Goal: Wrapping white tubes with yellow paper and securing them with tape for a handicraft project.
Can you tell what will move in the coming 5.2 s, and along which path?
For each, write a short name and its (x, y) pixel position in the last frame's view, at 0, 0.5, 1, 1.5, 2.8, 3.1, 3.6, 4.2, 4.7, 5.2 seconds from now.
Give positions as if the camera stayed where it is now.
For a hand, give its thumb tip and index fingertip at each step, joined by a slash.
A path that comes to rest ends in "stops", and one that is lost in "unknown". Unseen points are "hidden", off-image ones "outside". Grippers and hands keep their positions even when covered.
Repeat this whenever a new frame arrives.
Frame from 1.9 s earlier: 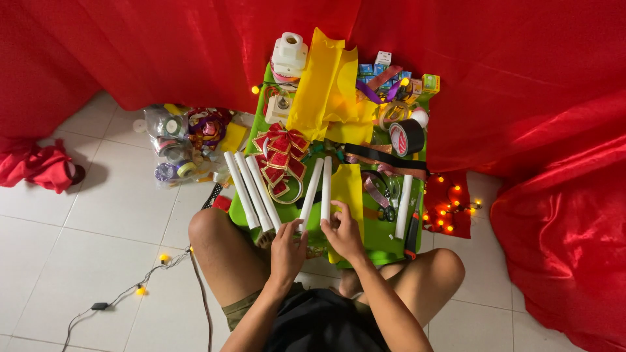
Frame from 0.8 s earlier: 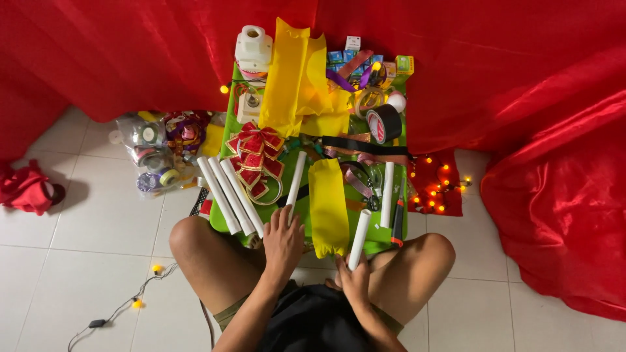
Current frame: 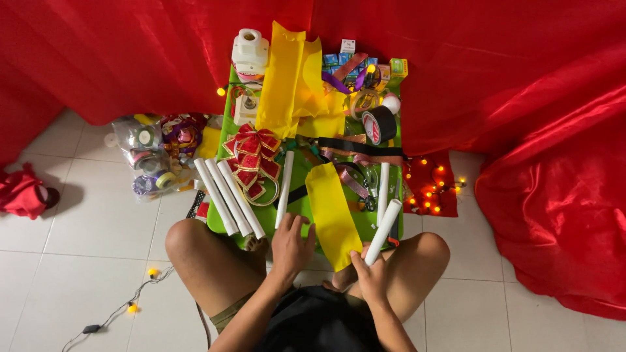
white paper tube: (382, 233) (409, 232) (404, 189) (359, 197) (336, 227) (339, 225) (340, 221) (338, 222) (339, 219) (334, 220)
yellow paper strip: (334, 216) (344, 234) (341, 220) (331, 213) (333, 211) stops
left hand: (312, 228)/(304, 223) (309, 219)/(330, 217) (296, 215)/(292, 204) (321, 246)/(324, 230) (322, 234)/(327, 229) (318, 226)/(329, 222) (317, 223)/(327, 217) (315, 223)/(325, 216) (323, 225)/(329, 210) (313, 211)/(319, 204)
right hand: (354, 255)/(360, 258) (378, 265)/(389, 263) (392, 217)/(401, 221) (364, 220)/(367, 221) (365, 224)/(363, 209) (372, 231)/(368, 219) (362, 233)/(357, 224) (358, 227)/(356, 219) (354, 220)/(350, 212) (355, 211)/(351, 206)

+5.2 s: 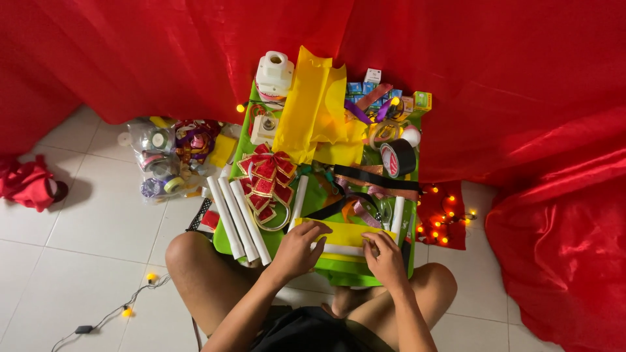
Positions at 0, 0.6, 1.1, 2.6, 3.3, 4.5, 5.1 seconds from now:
yellow paper strip: (345, 238) (339, 250) stops
white tape roll: hidden hidden hidden (266, 159) (262, 150) (346, 242) (330, 244)
red bow with gold trim: (266, 177) (266, 177) (266, 177) (284, 181) (281, 175) stops
left hand: (323, 240)/(330, 233) (298, 245)/(302, 238) (248, 208)/(245, 196) (269, 169)/(263, 157) (250, 159)/(243, 143) (339, 271)/(335, 254) (330, 265)/(338, 256)
right hand: (366, 241)/(361, 236) (370, 253)/(371, 247) (370, 263)/(369, 258) (340, 256)/(339, 247) (344, 258)/(343, 250) (350, 269)/(357, 251) (332, 274)/(339, 254)

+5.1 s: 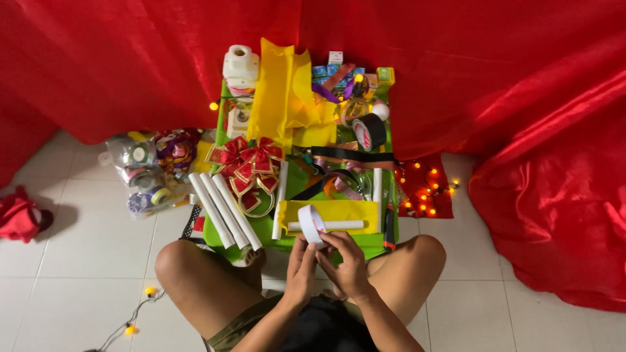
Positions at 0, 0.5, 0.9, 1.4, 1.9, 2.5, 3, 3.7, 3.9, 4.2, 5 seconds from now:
white tape roll: (312, 226) (295, 221) (299, 213) (294, 217) (297, 223) (314, 237) stops
black and orange scissors: (389, 223) (391, 223) (394, 218) (398, 221) (347, 227) (335, 216) (342, 215) (341, 214) (341, 214) (342, 213) (340, 208)
left hand: (314, 246)/(321, 237) (306, 244)/(304, 227) (304, 238)/(304, 223) (295, 235)/(296, 233) (299, 245)/(310, 243) (309, 260)/(319, 257) (305, 255)/(317, 246) (306, 253)/(320, 239) (307, 254)/(319, 240) (305, 254)/(319, 236) (305, 252)/(316, 227)
right hand: (317, 255)/(321, 234) (385, 227)/(393, 217) (390, 225)/(400, 219) (396, 230)/(399, 217) (343, 231)/(343, 219) (318, 234)/(314, 205) (323, 231)/(320, 208) (322, 229)/(319, 208) (322, 228)/(319, 208) (324, 225)/(320, 205) (328, 216)/(319, 207)

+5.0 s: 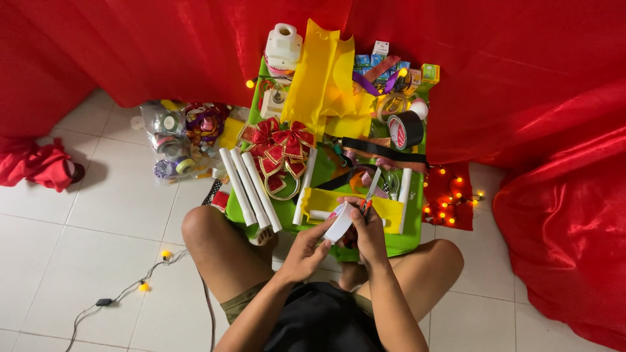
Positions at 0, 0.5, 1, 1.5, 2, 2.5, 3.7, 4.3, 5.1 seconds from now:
white tape roll: (339, 224) (342, 221) (339, 216) (316, 194) (320, 196) (326, 198) (324, 201) (318, 202) (314, 201)
black and orange scissors: (368, 202) (371, 202) (376, 201) (361, 232) (355, 233) (353, 231) stops
left hand: (329, 241)/(343, 217) (334, 240)/(340, 223) (332, 237)/(336, 218) (315, 217)/(311, 195) (319, 220)/(315, 199) (324, 223)/(322, 201) (324, 226)/(319, 208) (321, 226)/(314, 209) (317, 225)/(311, 208)
right hand: (355, 208)/(346, 199) (361, 205)/(352, 198) (377, 204)/(361, 192) (362, 243)/(363, 224) (362, 242)/(359, 223) (360, 240)/(357, 222) (354, 239)/(354, 224) stops

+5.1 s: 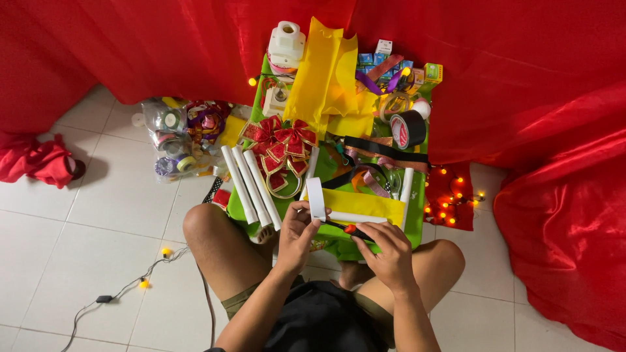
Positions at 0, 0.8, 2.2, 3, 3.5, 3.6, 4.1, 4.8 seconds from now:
white tape roll: (316, 199) (313, 200) (255, 173) (265, 183) stops
black and orange scissors: (350, 230) (350, 229) (385, 238) (385, 229) (376, 235) stops
small piece of white tape: hidden hidden hidden (300, 213) (324, 225) (329, 228) (339, 235) (343, 243)
left hand: (319, 224)/(313, 207) (318, 219)/(311, 207) (272, 190)/(266, 176) (301, 214)/(301, 202) (325, 228)/(323, 220) (330, 232)/(328, 223) (339, 242)/(337, 232) (337, 252)/(336, 246)
right hand: (356, 238)/(358, 223) (353, 233)/(356, 223) (385, 249)/(393, 236) (385, 243)/(387, 230) (357, 245)/(358, 237) (351, 244)/(352, 236) (348, 243)/(353, 236) (352, 246)/(357, 238)

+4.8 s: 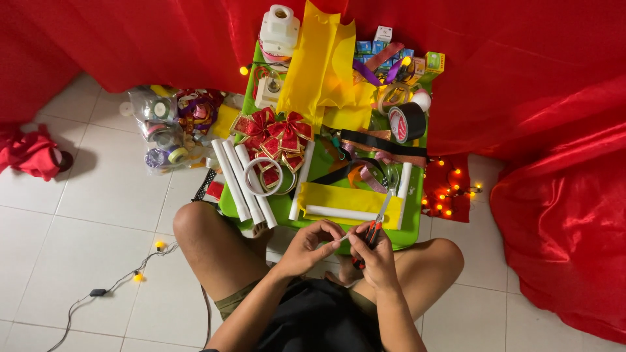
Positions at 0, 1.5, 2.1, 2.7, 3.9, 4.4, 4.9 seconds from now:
black and orange scissors: (376, 226) (371, 241) (374, 239) (373, 234) (342, 238) stops
small piece of white tape: (344, 237) (334, 234) (339, 236) (338, 234) (319, 219) (322, 224) (323, 224)
left hand: (338, 246)/(338, 240) (331, 241)/(326, 229) (335, 245)/(331, 235) (333, 242)/(327, 231) (316, 224)/(305, 211) (321, 227)/(310, 213) (321, 228)/(310, 212)
right hand: (353, 240)/(358, 232) (345, 252)/(349, 245) (351, 250)/(356, 243) (350, 247)/(355, 240) (340, 250)/(340, 233) (338, 248)/(339, 228) (339, 247)/(340, 227)

